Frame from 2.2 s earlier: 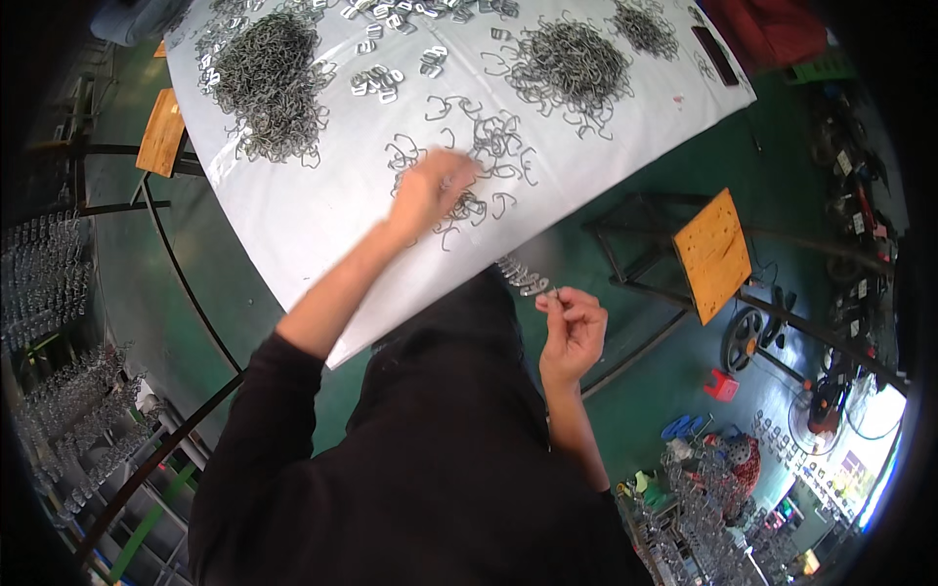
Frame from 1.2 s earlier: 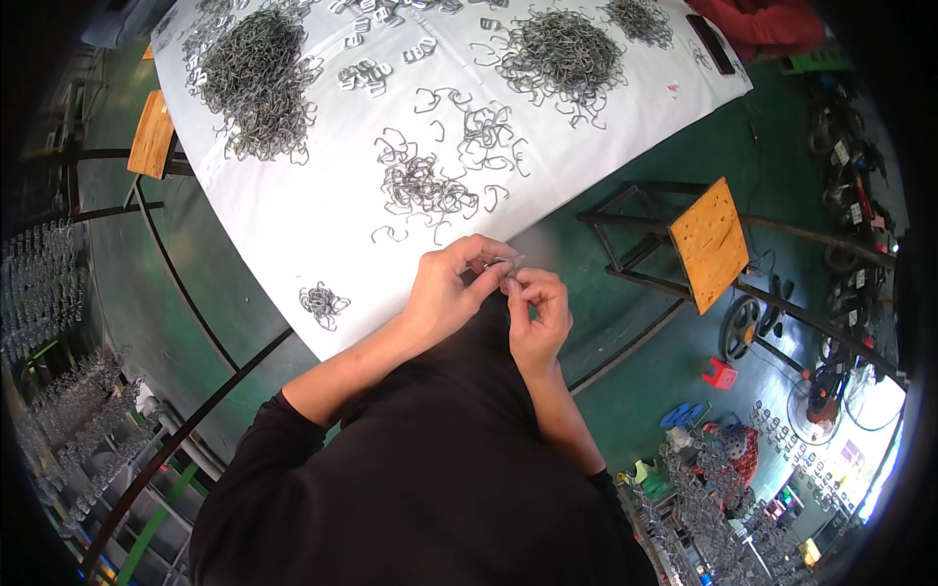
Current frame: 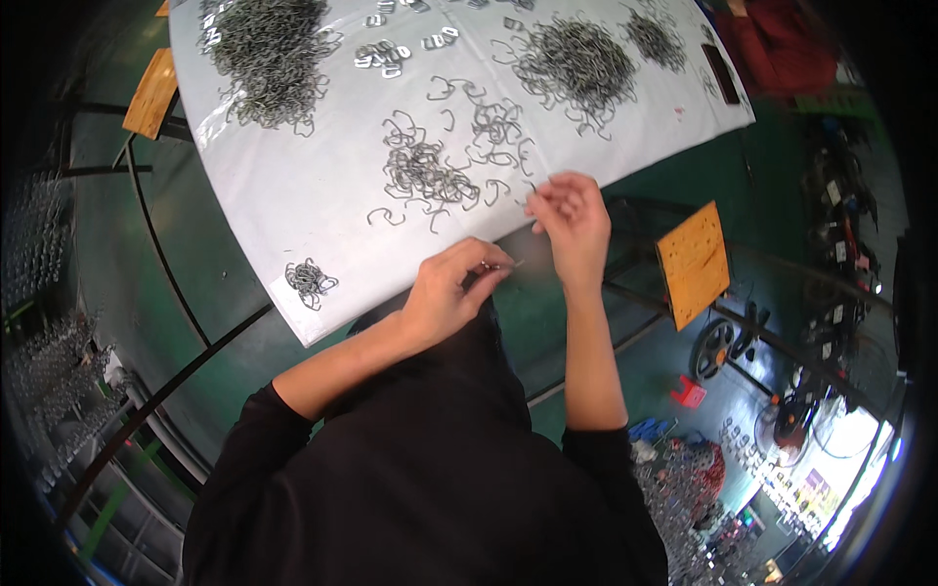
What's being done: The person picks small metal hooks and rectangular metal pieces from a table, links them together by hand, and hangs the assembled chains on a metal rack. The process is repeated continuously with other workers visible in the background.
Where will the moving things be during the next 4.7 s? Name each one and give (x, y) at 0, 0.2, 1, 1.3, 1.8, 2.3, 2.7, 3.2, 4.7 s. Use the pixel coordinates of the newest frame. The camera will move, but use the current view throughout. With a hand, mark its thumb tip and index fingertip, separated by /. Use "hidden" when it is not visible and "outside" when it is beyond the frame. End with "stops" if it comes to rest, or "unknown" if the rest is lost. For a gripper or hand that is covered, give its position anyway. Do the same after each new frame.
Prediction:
chain of metal buckles and hooks: (495, 268) (502, 267) (522, 264) (509, 261) (512, 273) (510, 261) (506, 268) (495, 272) (655, 496)
small wire hook: (531, 192) (536, 266) hidden hidden hidden hidden hidden hidden hidden
rectangular metal buckle: (432, 42) (432, 42) (435, 42) (509, 125) (539, 262) hidden hidden hidden hidden
small wire hook: hidden hidden hidden hidden hidden hidden hidden (506, 130) (704, 514)
left hand: (501, 273)/(506, 260) (505, 271)/(511, 258) (434, 46)/(431, 38) (492, 136)/(494, 129) (508, 265)/(524, 252) (513, 293)/(527, 279) (524, 312)/(540, 299) (528, 327)/(539, 317) (689, 494)/(700, 496)
right hand: (535, 200)/(550, 185) (547, 271)/(569, 260) (541, 291)/(568, 302) (533, 283)/(553, 294) (520, 282)/(538, 289) (575, 228)/(581, 219) (561, 136)/(560, 133) (507, 150)/(509, 147) (698, 513)/(695, 522)

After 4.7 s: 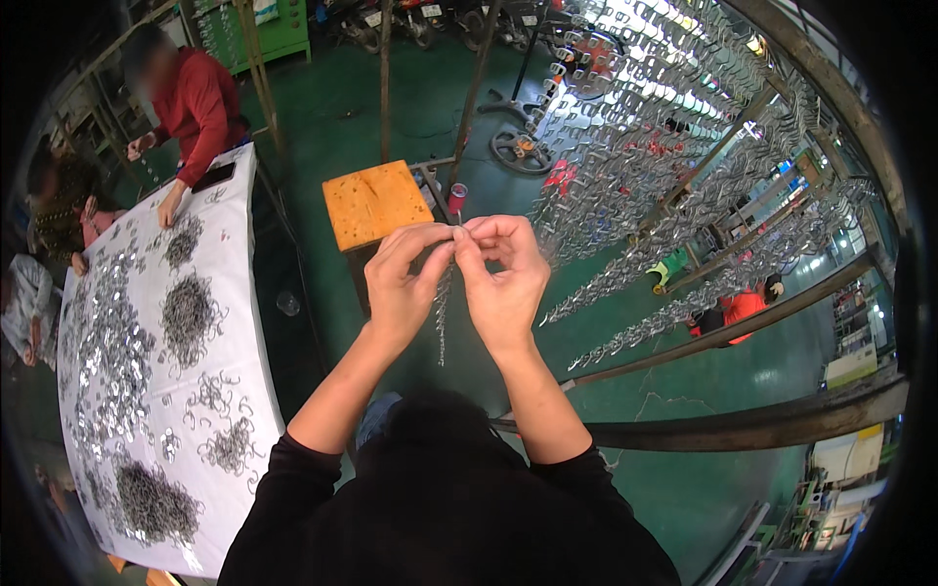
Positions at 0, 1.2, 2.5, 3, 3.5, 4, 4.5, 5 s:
chain of metal buckles and hooks: (443, 300) (543, 122) (591, 117) (567, 142) (550, 190) (550, 190) (540, 187) (537, 193)
left hand: (451, 247)/(449, 232) outside (661, 5)/outside (657, 7)/outside (525, 99)/(530, 88) (500, 247)/(501, 236) stops
right hand: (458, 233)/(475, 231) (546, 172)/(548, 166) (548, 194)/(558, 189) (545, 194)/(559, 191) (466, 266)/(469, 268) (509, 263)/(517, 266) (501, 255)/(508, 258) (497, 263)/(506, 267)

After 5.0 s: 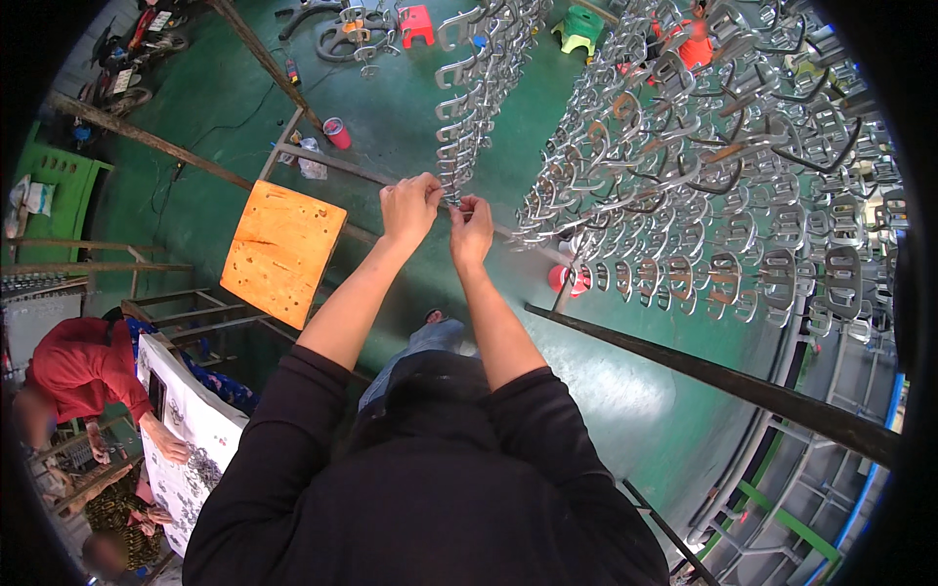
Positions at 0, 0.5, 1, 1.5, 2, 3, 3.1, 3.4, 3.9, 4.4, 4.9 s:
chain of metal buckles and hooks: hidden hidden (455, 251) (499, 395) (498, 518) outside outside outside outside outside outside
rectangular metal buckle: hidden hidden hidden hidden hidden (346, 561) (352, 565) outside hidden hidden hidden
small wire hook: hidden hidden hidden hidden hidden hidden hidden hidden (312, 504) (348, 560) outside
left hand: (440, 191)/(434, 189) (440, 190)/(435, 187) (398, 231)/(388, 210) (393, 367)/(385, 354) (416, 506)/(407, 500) (350, 566)/(347, 564) (359, 570)/(356, 568) outside outside outside outside
right hand: (452, 207)/(465, 201) (450, 197)/(459, 196) (462, 254)/(464, 251) (501, 389)/(502, 382) (504, 509)/(504, 505) outside outside outside (326, 507)/(323, 503) (350, 561)/(347, 556) outside

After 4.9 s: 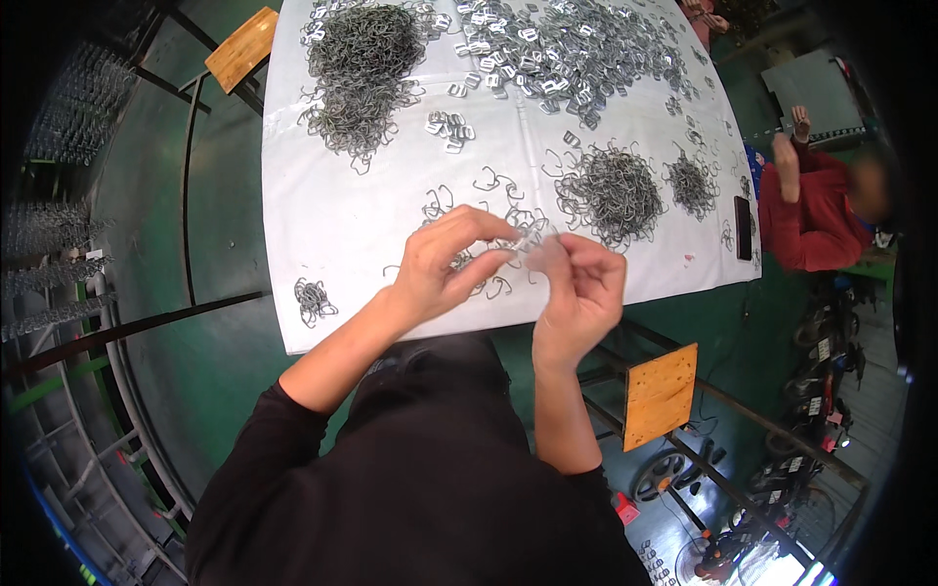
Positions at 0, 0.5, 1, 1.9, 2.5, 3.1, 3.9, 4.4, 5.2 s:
chain of metal buckles and hooks: (528, 242) (529, 253) (512, 245) (503, 205) (526, 249) (561, 308) (542, 401) (530, 394) (476, 345)
rectangular metal buckle: hidden (464, 128) (529, 220) hidden hidden hidden hidden hidden hidden
small wire hook: hidden hidden hidden (599, 241) (551, 244) hidden hidden hidden hidden
rectangular metal buckle: hidden hidden hidden (458, 144) (458, 144) (451, 141) (553, 399) (535, 397) hidden
left hand: (493, 233)/(497, 216) (464, 134)/(464, 126) (510, 224)/(530, 209) (484, 207)/(505, 189) (510, 246)/(517, 232) (455, 144)/(439, 142) (542, 396)/(554, 389) (521, 394)/(533, 392) (490, 379)/(500, 375)
right hand: (549, 245)/(575, 253) (555, 264)/(582, 278) (524, 248)/(543, 255) (598, 252)/(601, 251) (551, 256)/(555, 257) (602, 341)/(615, 336) (533, 402)/(541, 403) (522, 392)/(532, 389) (503, 188)/(510, 186)

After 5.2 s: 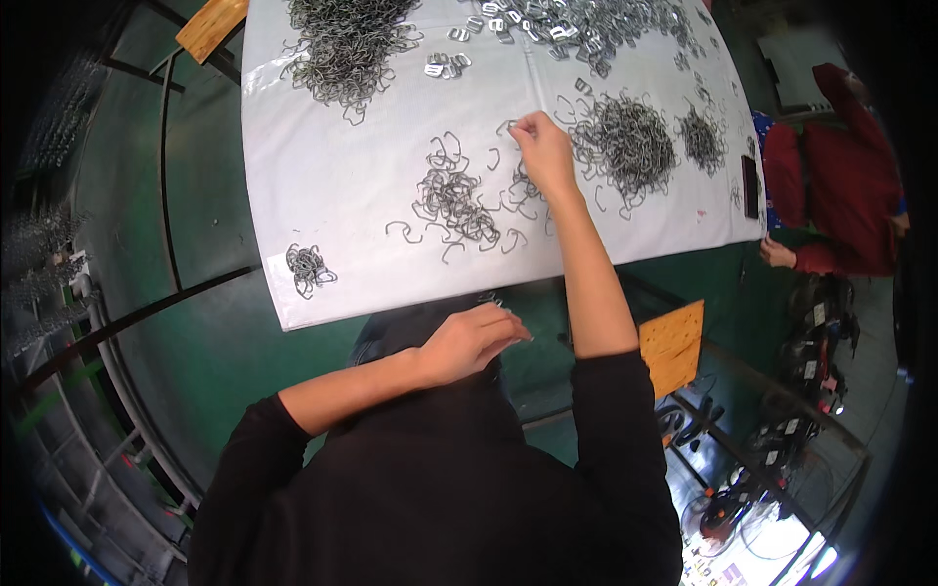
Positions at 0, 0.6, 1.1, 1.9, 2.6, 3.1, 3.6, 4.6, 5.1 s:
chain of metal buckles and hooks: (495, 305) (525, 342) (540, 335) (517, 319) (514, 335) (499, 305) (507, 302) (512, 306) (519, 319)
small wire hook: (506, 127) (548, 349) hidden hidden hidden hidden hidden hidden hidden
rectangular metal buckle: hidden hidden hidden (507, 214) (516, 322) hidden hidden hidden hidden
small wire hook: hidden hidden hidden hidden hidden hidden hidden (552, 165) (544, 333)
left hand: (512, 342)/(524, 337) (523, 341)/(536, 336) (464, 114)/(465, 103) (502, 222)/(508, 200) (511, 326)/(524, 318) (490, 330)/(503, 322) (500, 324)/(510, 316) (501, 325)/(512, 314) (514, 322)/(520, 312)
right hand: (513, 135)/(520, 133) (554, 361)/(572, 362) (561, 368)/(576, 381) (529, 342)/(546, 353) (515, 332)/(530, 337) (545, 197)/(551, 190) (563, 160)/(568, 152) (552, 171)/(555, 168) (547, 337)/(545, 336)

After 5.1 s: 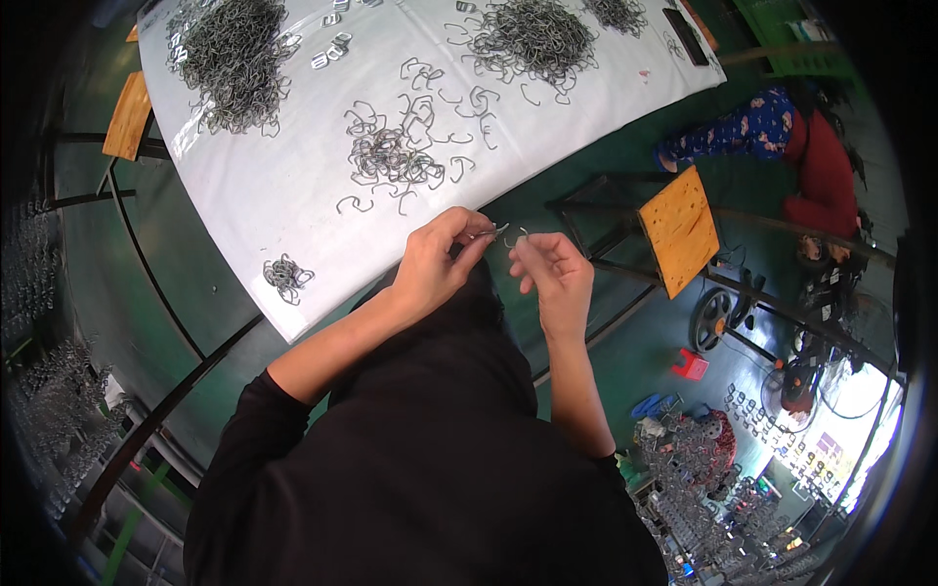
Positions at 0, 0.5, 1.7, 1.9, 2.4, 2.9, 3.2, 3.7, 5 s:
chain of metal buckles and hooks: (487, 234) (498, 232) (484, 239) (482, 237) (499, 246) (459, 227) (454, 228) (464, 219) (494, 234)
left hand: (484, 240)/(485, 227) (381, 106)/(382, 96) (501, 231)/(504, 221) (498, 234)/(502, 221) (494, 254)/(498, 242) (486, 261)/(487, 250) (490, 265)/(492, 253) (496, 258)/(499, 245) (492, 238)/(494, 226)
right hand: (521, 239)/(520, 240) (531, 256)/(534, 250) (501, 247)/(503, 247) (499, 244)/(503, 245) (521, 188)/(521, 185) (454, 116)/(460, 103) (443, 87)/(446, 77) (464, 88)/(469, 70) (536, 226)/(555, 216)

